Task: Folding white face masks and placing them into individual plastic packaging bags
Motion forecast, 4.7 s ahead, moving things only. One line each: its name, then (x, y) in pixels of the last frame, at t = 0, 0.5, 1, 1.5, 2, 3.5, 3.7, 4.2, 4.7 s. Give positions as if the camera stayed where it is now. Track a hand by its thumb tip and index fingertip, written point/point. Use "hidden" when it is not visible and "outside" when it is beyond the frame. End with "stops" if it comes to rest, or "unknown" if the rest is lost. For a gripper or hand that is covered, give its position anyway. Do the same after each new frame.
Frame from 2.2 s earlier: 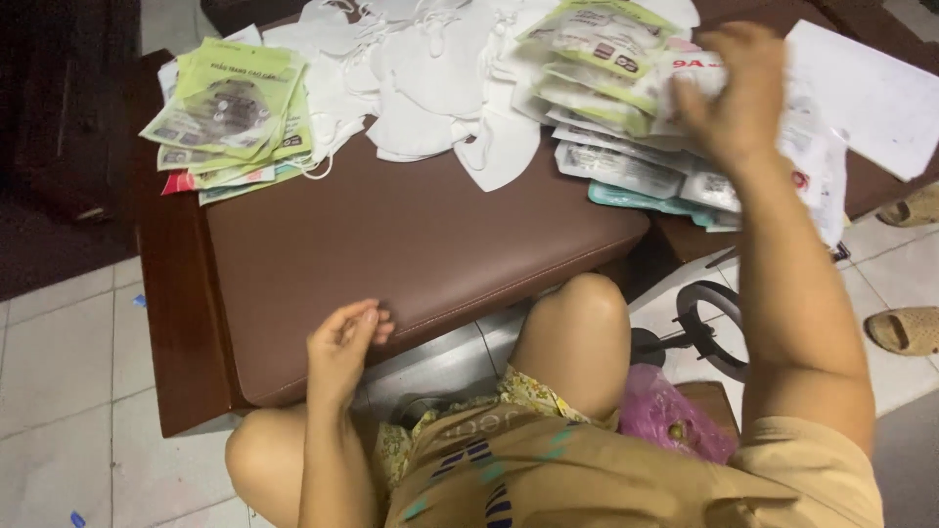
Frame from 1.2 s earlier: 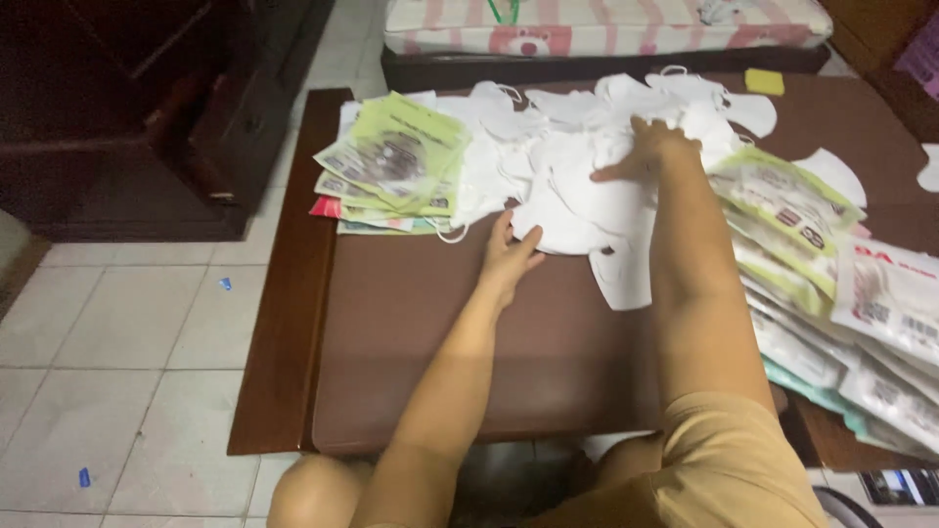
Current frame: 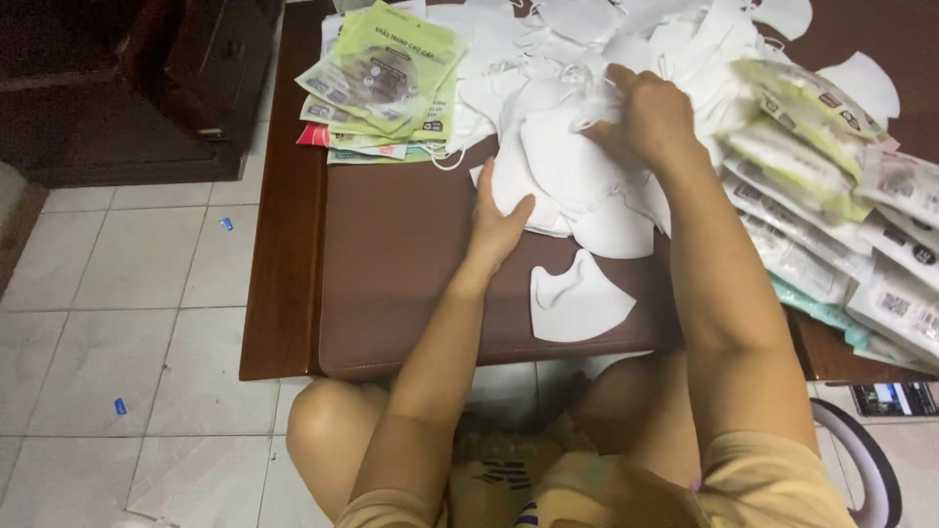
stack of white face masks: (578, 302) (574, 308) (558, 248) (460, 159) (456, 163) (467, 171) (457, 159) (448, 167) (480, 182)
heap of loose white masks: (569, 158) (592, 178) stops
white face mask: hidden hidden hidden hidden hidden (576, 194) (576, 194) (544, 228) (496, 183)
left hand: (527, 207)/(490, 164) (491, 204)/(459, 168) (501, 150)/(512, 143) (443, 146)/(415, 125) (429, 142)/(398, 106) (440, 159)/(457, 139) (439, 153)/(448, 133) (437, 149)/(439, 139) (450, 149)/(464, 142)
right hand: (593, 133)/(614, 68) (590, 366)/(564, 295) (587, 264)/(580, 253) (549, 152)/(551, 139) (554, 174)/(533, 142) (564, 155)/(555, 150) (609, 99)/(617, 95) (529, 224)/(518, 191) (527, 132)/(531, 124)

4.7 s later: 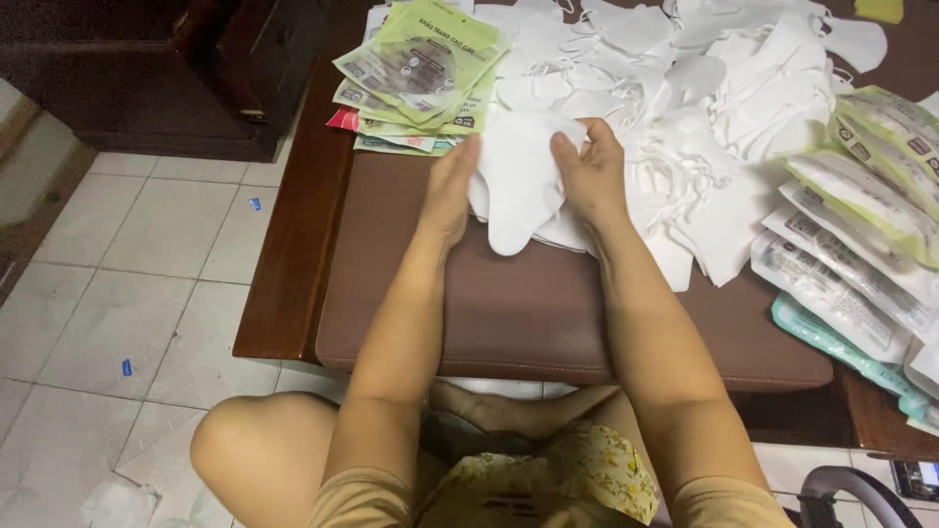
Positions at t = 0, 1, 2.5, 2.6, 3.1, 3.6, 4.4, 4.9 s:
stack of white face masks: (506, 179) (487, 160) (498, 167) (498, 167) (525, 179) (503, 169) (501, 166) (513, 179)
white face mask: hidden hidden (588, 149) (598, 139) (537, 166) hidden hidden hidden
white face mask: hidden hidden hidden hidden hidden (578, 193) (588, 150) (520, 172)
left hand: (478, 139)/(493, 135) (469, 146)/(478, 128) (469, 161)/(485, 150) (468, 162)/(484, 151) (493, 146)/(498, 136) (462, 147)/(466, 130) (467, 157)/(481, 144) (483, 155)/(484, 142)
right hand: (560, 132)/(565, 125) (626, 115)/(634, 110) (634, 112)/(638, 101) (648, 107)/(651, 98) (581, 133)/(590, 108) (573, 189)/(574, 138) (629, 113)/(638, 95) (568, 140)/(579, 111)

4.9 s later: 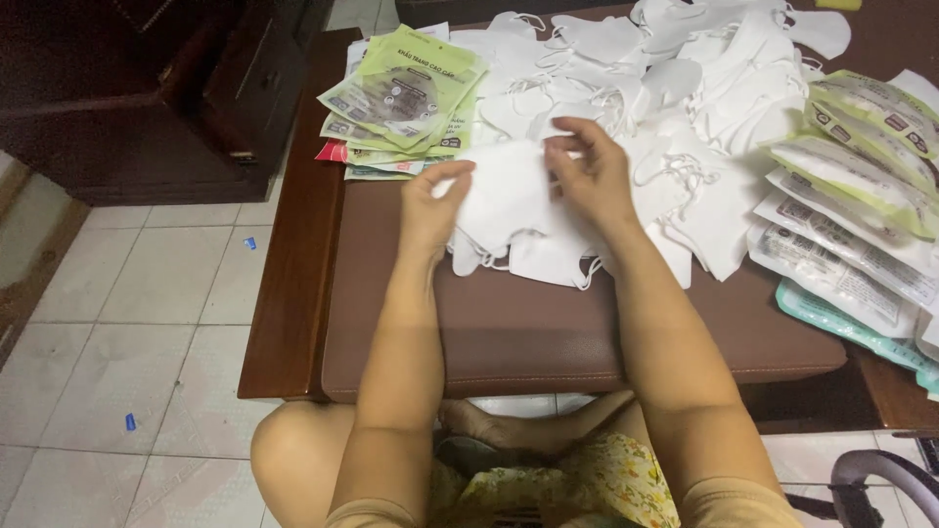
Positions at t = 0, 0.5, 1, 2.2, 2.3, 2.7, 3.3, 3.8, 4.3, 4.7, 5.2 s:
stack of white face masks: (499, 198) (461, 176) (471, 180) (455, 176) (457, 177) (438, 168) (487, 185) (519, 176) (485, 160) (421, 141) (403, 135)
white face mask: (552, 255) (549, 243) (541, 216) hidden hidden hidden hidden hidden hidden hidden hidden
white face mask: hidden hidden hidden (539, 238) (539, 239) (539, 185) (497, 177) hidden hidden hidden hidden
white face mask: hidden hidden hidden hidden hidden hidden hidden hidden hidden (511, 210) (518, 171)
left hand: (466, 178)/(467, 165) (418, 165)/(418, 150) (442, 171)/(444, 156) (409, 165)/(402, 153) (411, 165)/(405, 154) (404, 163)/(401, 148) (453, 173)/(444, 153) (495, 187)/(475, 138) (466, 178)/(466, 159) (405, 160)/(396, 141) (401, 157)/(398, 141)
right hand: (548, 156)/(555, 127) (566, 204)/(563, 185) (563, 160)/(566, 150) (514, 230)/(516, 189) (508, 228)/(510, 190) (563, 154)/(565, 146) (527, 168)/(556, 130) (525, 153)/(553, 125) (541, 159)/(552, 127) (525, 251)/(518, 214) (548, 166)/(541, 157)

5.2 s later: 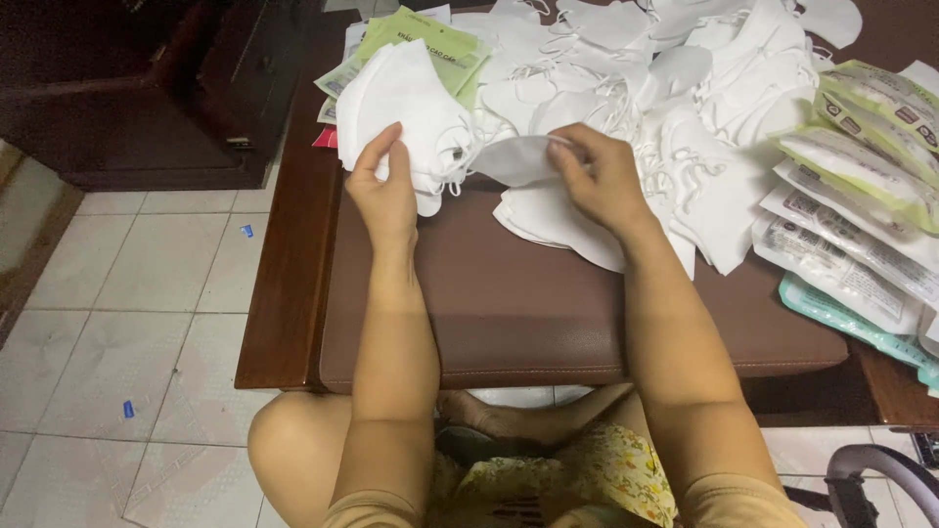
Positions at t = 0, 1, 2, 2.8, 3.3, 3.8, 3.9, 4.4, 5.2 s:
stack of white face masks: (403, 120) (468, 156) (422, 141) (434, 146) (431, 142) (429, 136) (430, 139) (430, 142) (498, 198)
white face mask: (521, 158) (475, 174) hidden hidden hidden hidden hidden hidden hidden
white face mask: (546, 217) hidden (556, 182) (443, 161) hidden hidden hidden hidden hidden
white face mask: hidden hidden hidden (533, 216) (533, 212) (533, 210) (532, 208) (557, 151) (504, 198)
left hand: (401, 142)/(399, 126) (460, 159)/(453, 156) (412, 147)/(402, 139) (423, 152)/(395, 134) (420, 160)/(420, 140) (414, 152)/(415, 133) (414, 152)/(415, 134) (418, 157)/(418, 137) (448, 152)/(481, 163)
right hand: (552, 153)/(545, 145) (511, 208)/(519, 159) (592, 115)/(581, 117) (536, 185)/(534, 164) (538, 204)/(533, 197) (543, 239)/(534, 212) (543, 234)/(540, 214) (559, 159)/(563, 159) (551, 145)/(551, 146)

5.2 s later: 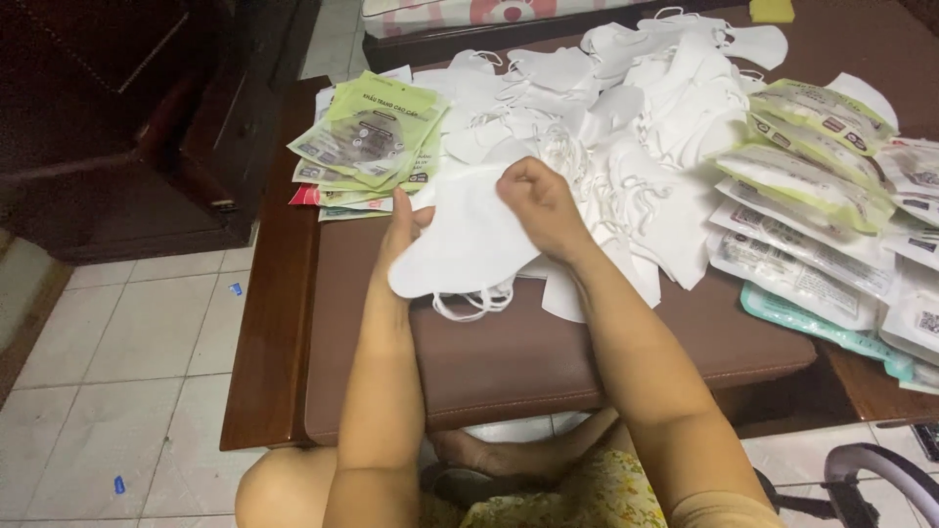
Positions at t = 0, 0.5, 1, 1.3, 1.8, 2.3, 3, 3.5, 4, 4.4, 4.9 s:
stack of white face masks: (462, 235) (473, 245) (401, 202) (408, 206) (410, 206) (410, 206) (430, 204) (469, 251) (405, 210) (414, 211) (441, 220)
white face mask: (504, 249) (504, 249) (504, 249) (501, 247) (505, 249) (527, 176) (505, 205) (477, 250) hidden hidden hidden
white face mask: (569, 293) (569, 293) (569, 293) (569, 293) (569, 293) (569, 293) (569, 293) (569, 293) (580, 310) (526, 243) (450, 219)
left hand: (409, 198)/(444, 204) (462, 226)/(458, 236) (371, 198)/(371, 195) (378, 199)/(381, 194) (378, 202)/(383, 194) (379, 200)/(382, 197) (418, 200)/(424, 209) (461, 231)/(455, 243) (375, 204)/(373, 196) (390, 210)/(387, 205) (420, 213)/(412, 205)
right hand: (505, 182)/(506, 183) (486, 218)/(489, 196) (493, 264)/(490, 221) (502, 273)/(487, 235) (527, 253)/(501, 229) (532, 167)/(561, 123) (505, 191)/(519, 179) (482, 223)/(489, 215) (565, 307)/(532, 286) (553, 223)/(558, 216) (536, 221)/(545, 192)

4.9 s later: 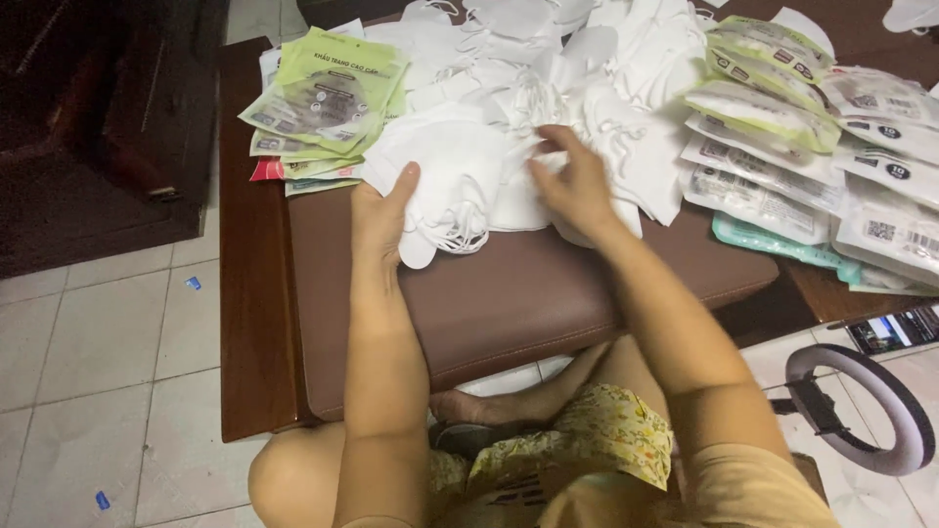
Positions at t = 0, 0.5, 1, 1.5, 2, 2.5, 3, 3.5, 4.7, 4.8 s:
stack of white face masks: (437, 176) (419, 171) (417, 173) (429, 175) (444, 182) (412, 167) (415, 169) (428, 174) stops
heap of loose white masks: (558, 147) (547, 154) (541, 166) stops
white face mask: hidden (588, 122) (534, 194) (570, 142) (458, 178) hidden hidden hidden hidden hidden
white face mask: hidden hidden hidden hidden hidden (534, 194) (537, 191) (540, 162) (430, 172) hidden
white face mask: hidden hidden hidden hidden hidden hidden hidden hidden (541, 179) (559, 169)
left hand: (416, 169)/(404, 163) (397, 167)/(379, 160) (389, 163)/(374, 156) (409, 171)/(398, 163) (427, 175)/(408, 164) (391, 163)/(374, 157) (398, 165)/(378, 158) (411, 166)/(392, 157) (399, 164)/(380, 159) (406, 168)/(386, 162)
right hand: (534, 168)/(539, 137) (622, 190)/(611, 156) (568, 201)/(580, 166) (612, 144)/(618, 135) (521, 160)/(530, 143) (551, 198)/(566, 171) (562, 189)/(576, 163) (590, 143)/(597, 136) (586, 160)/(592, 145) (605, 147)/(605, 137)

